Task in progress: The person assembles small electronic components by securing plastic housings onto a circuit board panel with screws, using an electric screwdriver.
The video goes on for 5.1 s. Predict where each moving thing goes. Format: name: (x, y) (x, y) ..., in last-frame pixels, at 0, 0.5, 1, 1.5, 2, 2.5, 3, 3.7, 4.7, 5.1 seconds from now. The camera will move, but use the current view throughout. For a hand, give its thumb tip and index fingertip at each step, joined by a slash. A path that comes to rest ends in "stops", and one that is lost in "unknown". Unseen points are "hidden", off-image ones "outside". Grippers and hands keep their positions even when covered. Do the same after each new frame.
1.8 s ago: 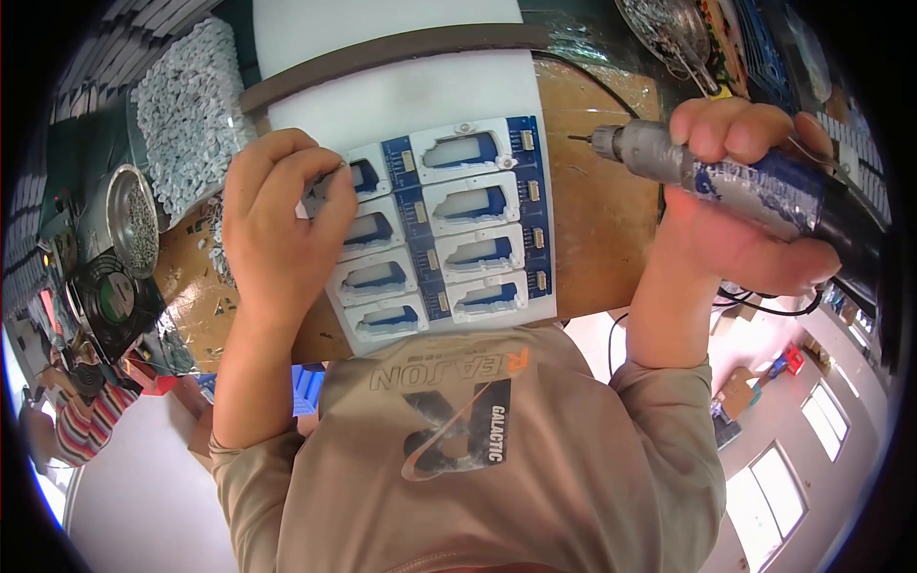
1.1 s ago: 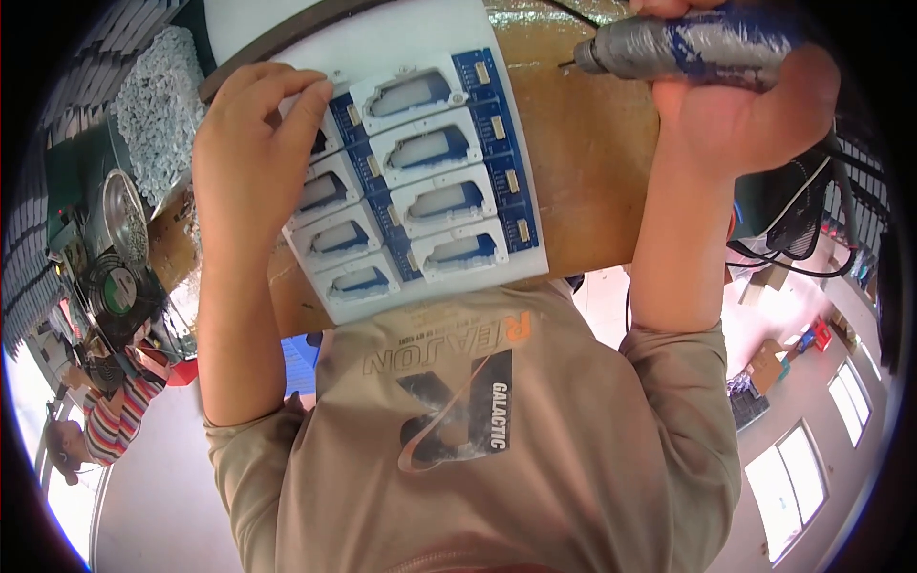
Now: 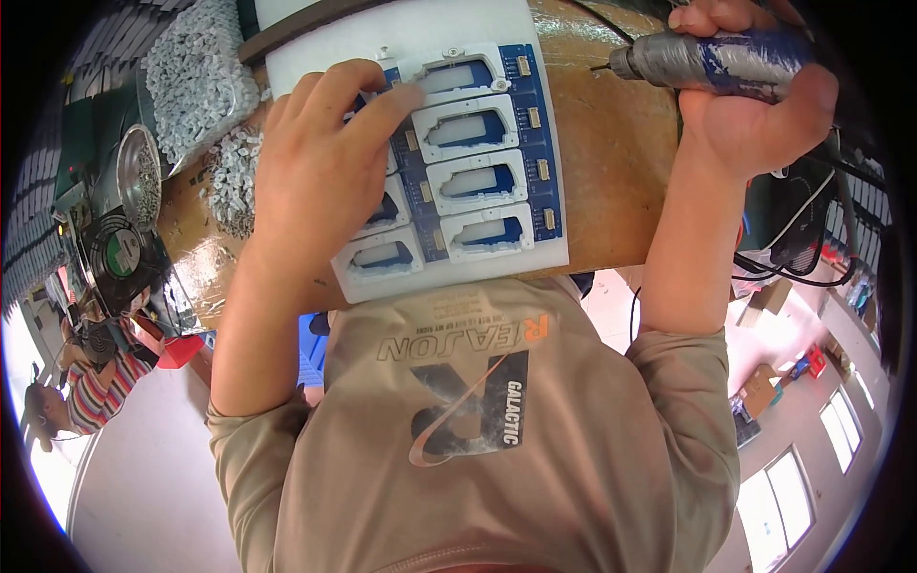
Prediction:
taped electric screwdriver: (745, 64) (751, 75) (760, 85) (763, 80) (760, 83) (761, 80) (764, 85) (761, 83) (757, 83) (761, 76)
left hand: (378, 128)/(415, 96) (377, 130)/(415, 93) (355, 121)/(358, 96) (394, 126)/(398, 68) (396, 128)/(401, 70) (393, 128)/(393, 69) (395, 127)/(396, 71) (394, 136)/(416, 99) (395, 127)/(418, 94) (395, 118)/(418, 91)

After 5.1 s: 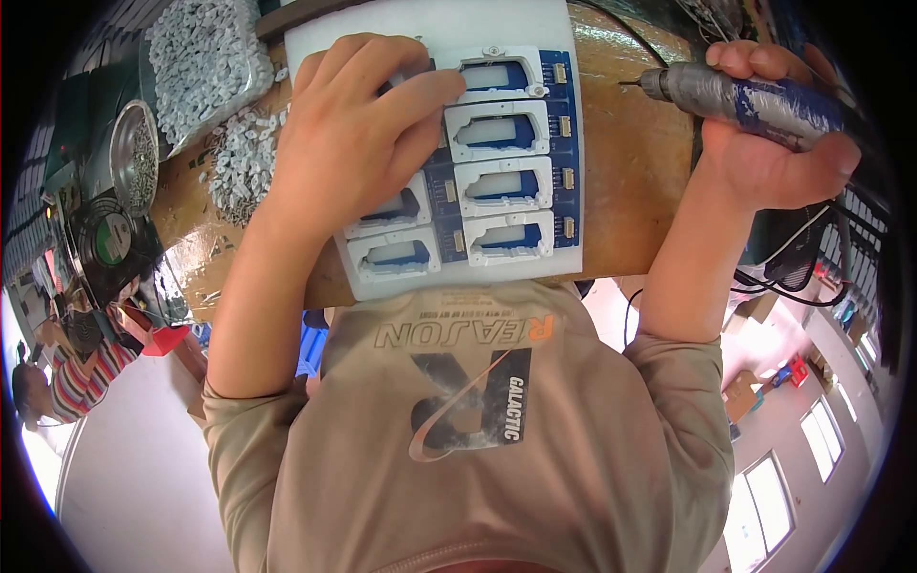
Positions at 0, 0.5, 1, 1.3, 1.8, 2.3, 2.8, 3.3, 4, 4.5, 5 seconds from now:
taped electric screwdriver: (781, 110) (783, 96) (773, 93) (776, 97) (768, 99) (774, 105) (778, 106) (779, 111) (788, 120) (795, 123) (794, 125)
left hand: (421, 111)/(449, 86) (435, 105)/(463, 81) (431, 104)/(455, 81) (431, 102)/(457, 77) (432, 111)/(446, 87) (441, 106)/(450, 91) (380, 103)/(393, 74) (330, 163)/(329, 143) (486, 247)/(502, 228) (451, 232)/(455, 198) (497, 273)/(519, 234)
right hand: (854, 205)/(796, 51) (848, 172)/(786, 36) (842, 158)/(782, 34) (838, 147)/(777, 32) (842, 139)/(784, 31) (848, 152)/(795, 42) (857, 171)/(801, 49) (857, 195)/(806, 55) (840, 177)/(786, 47) (832, 171)/(782, 42) (827, 167)/(775, 43)

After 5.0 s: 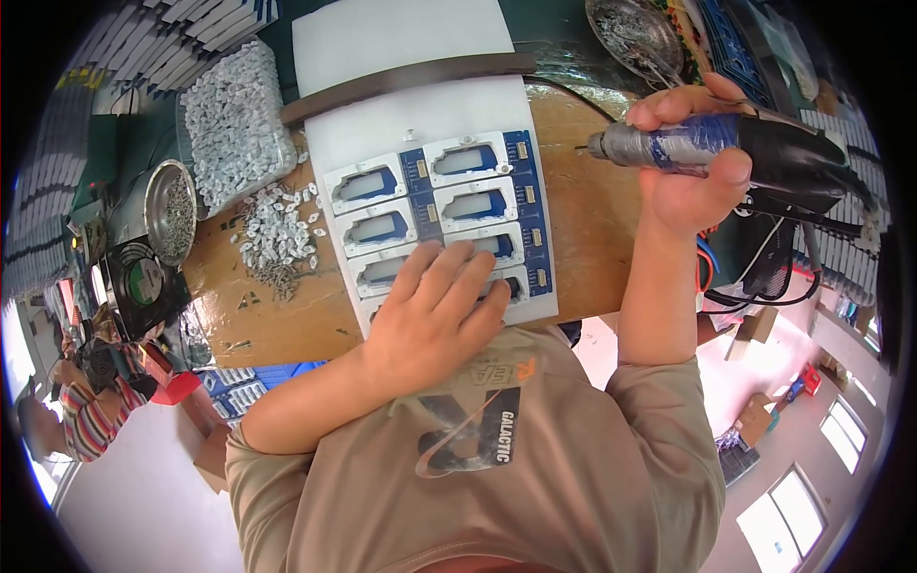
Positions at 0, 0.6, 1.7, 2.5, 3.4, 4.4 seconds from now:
taped electric screwdriver: (716, 145) hidden (716, 140) (709, 136) (669, 63) (567, 37)
left hand: (487, 323)/(501, 287) (483, 324)/(494, 307) (462, 373)/(475, 367) (410, 264)/(405, 244) (470, 152)/(464, 134) (470, 146)/(462, 144)

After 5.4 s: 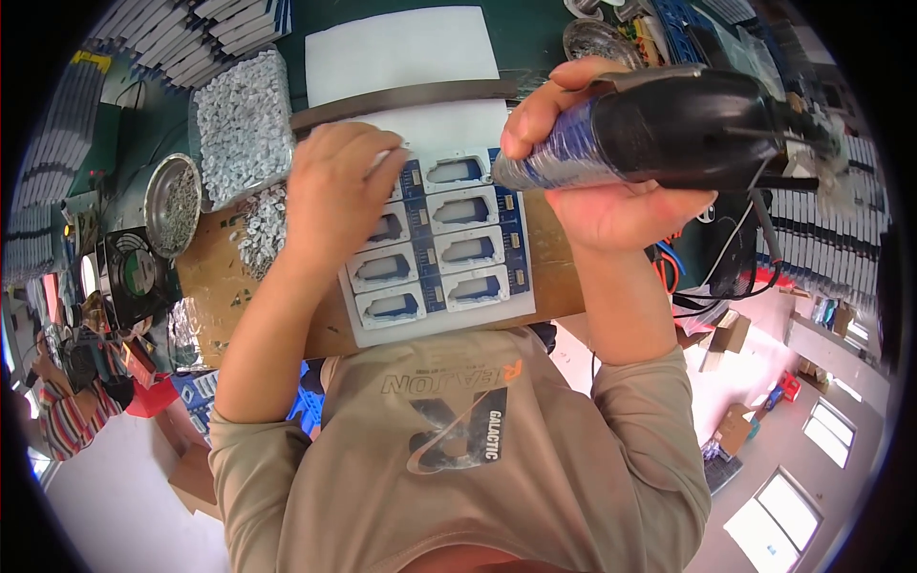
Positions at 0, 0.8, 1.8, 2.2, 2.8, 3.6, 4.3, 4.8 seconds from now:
taped electric screwdriver: (630, 139) hidden (625, 142) (628, 147) (623, 138) (646, 160) (689, 163) (667, 155)
left hand: (397, 157)/(394, 146) (265, 241)/(257, 233) (311, 223)/(308, 213) (312, 215)/(306, 206) (307, 212)/(300, 203) (493, 190)/(479, 181) (300, 211)/(292, 205) (311, 205)/(305, 196)

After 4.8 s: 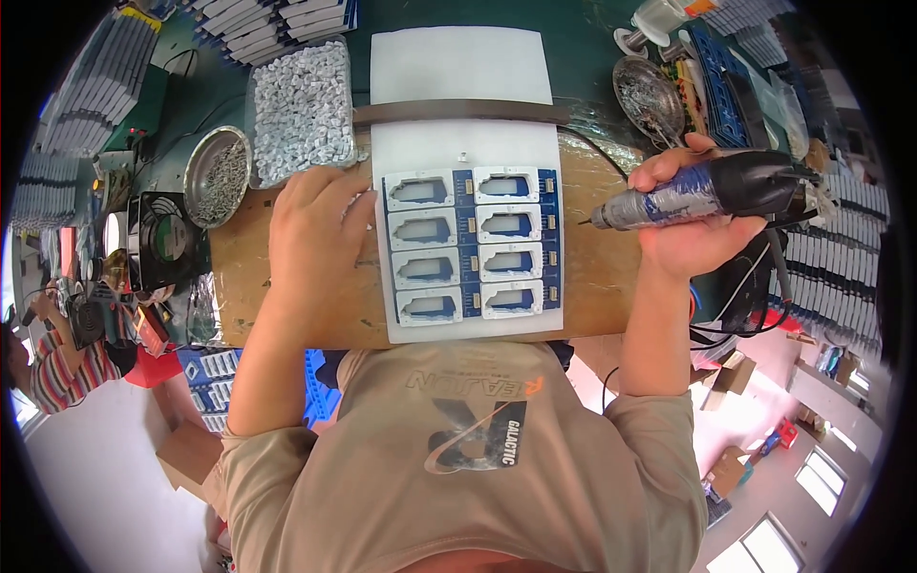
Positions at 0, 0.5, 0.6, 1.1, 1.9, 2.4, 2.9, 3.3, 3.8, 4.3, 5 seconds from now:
taped electric screwdriver: (702, 192) (706, 211) (705, 220) (699, 231) (694, 225) (699, 216) (696, 198) (700, 205) (696, 193) (700, 191) (693, 203)
blue circuit board panel with white housings: (474, 246) (474, 246) (474, 246) (474, 246) (474, 246) (481, 240) (393, 231) (50, 343) (54, 357) (68, 317) (67, 317)
left hand: (365, 197)/(360, 186) (407, 244)/(406, 231) (400, 253)/(398, 240) (453, 328)/(455, 314) (451, 324)/(448, 281) (473, 319)/(452, 282) (409, 346)/(360, 311) (93, 351)/(78, 372) (67, 348)/(67, 370) (80, 315)/(77, 336) (79, 319)/(67, 334)
right hand: (773, 240)/(686, 132) (772, 280)/(704, 153) (772, 287)/(701, 160) (759, 304)/(692, 171) (750, 294)/(686, 170) (746, 263)/(693, 162) (750, 242)/(693, 147) (748, 246)/(698, 153) (745, 226)/(695, 142) (747, 217)/(700, 142) (739, 236)/(691, 149)

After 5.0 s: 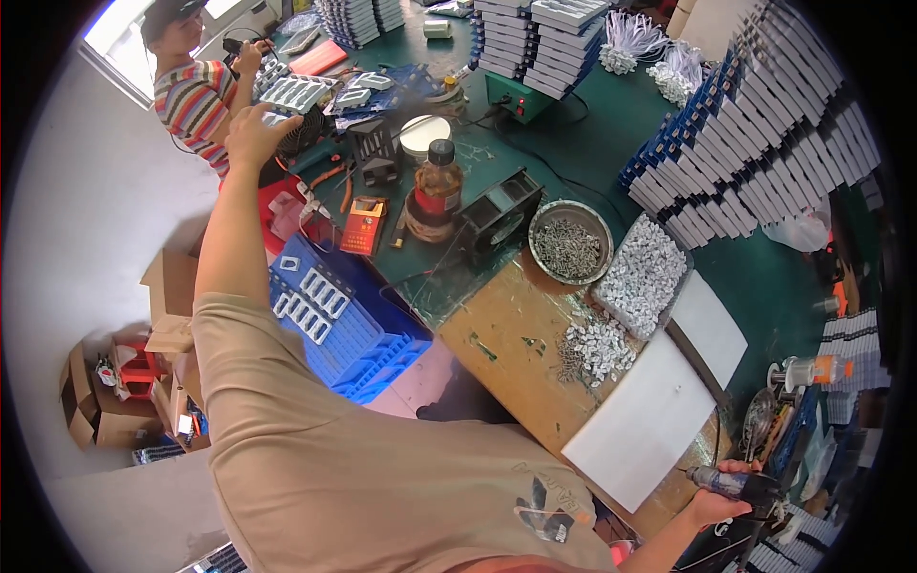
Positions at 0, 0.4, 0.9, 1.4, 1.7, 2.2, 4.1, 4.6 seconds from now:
taped electric screwdriver: (739, 486) (742, 484) (741, 487) (744, 492) (745, 502) (745, 500) (725, 505) (721, 498)
left hand: (297, 119)/(267, 108) (305, 110)/(276, 102) (306, 123)/(280, 105) (249, 111)/(257, 101) (247, 112)/(258, 99) (245, 106)/(250, 97) unknown
right hand: (750, 511)/(757, 458) (751, 509)/(758, 458) (747, 512)/(757, 462) (749, 511)/(761, 466) (754, 499)/(763, 478) (753, 500)/(761, 480) (712, 499)/(735, 470) (707, 494)/(731, 466)

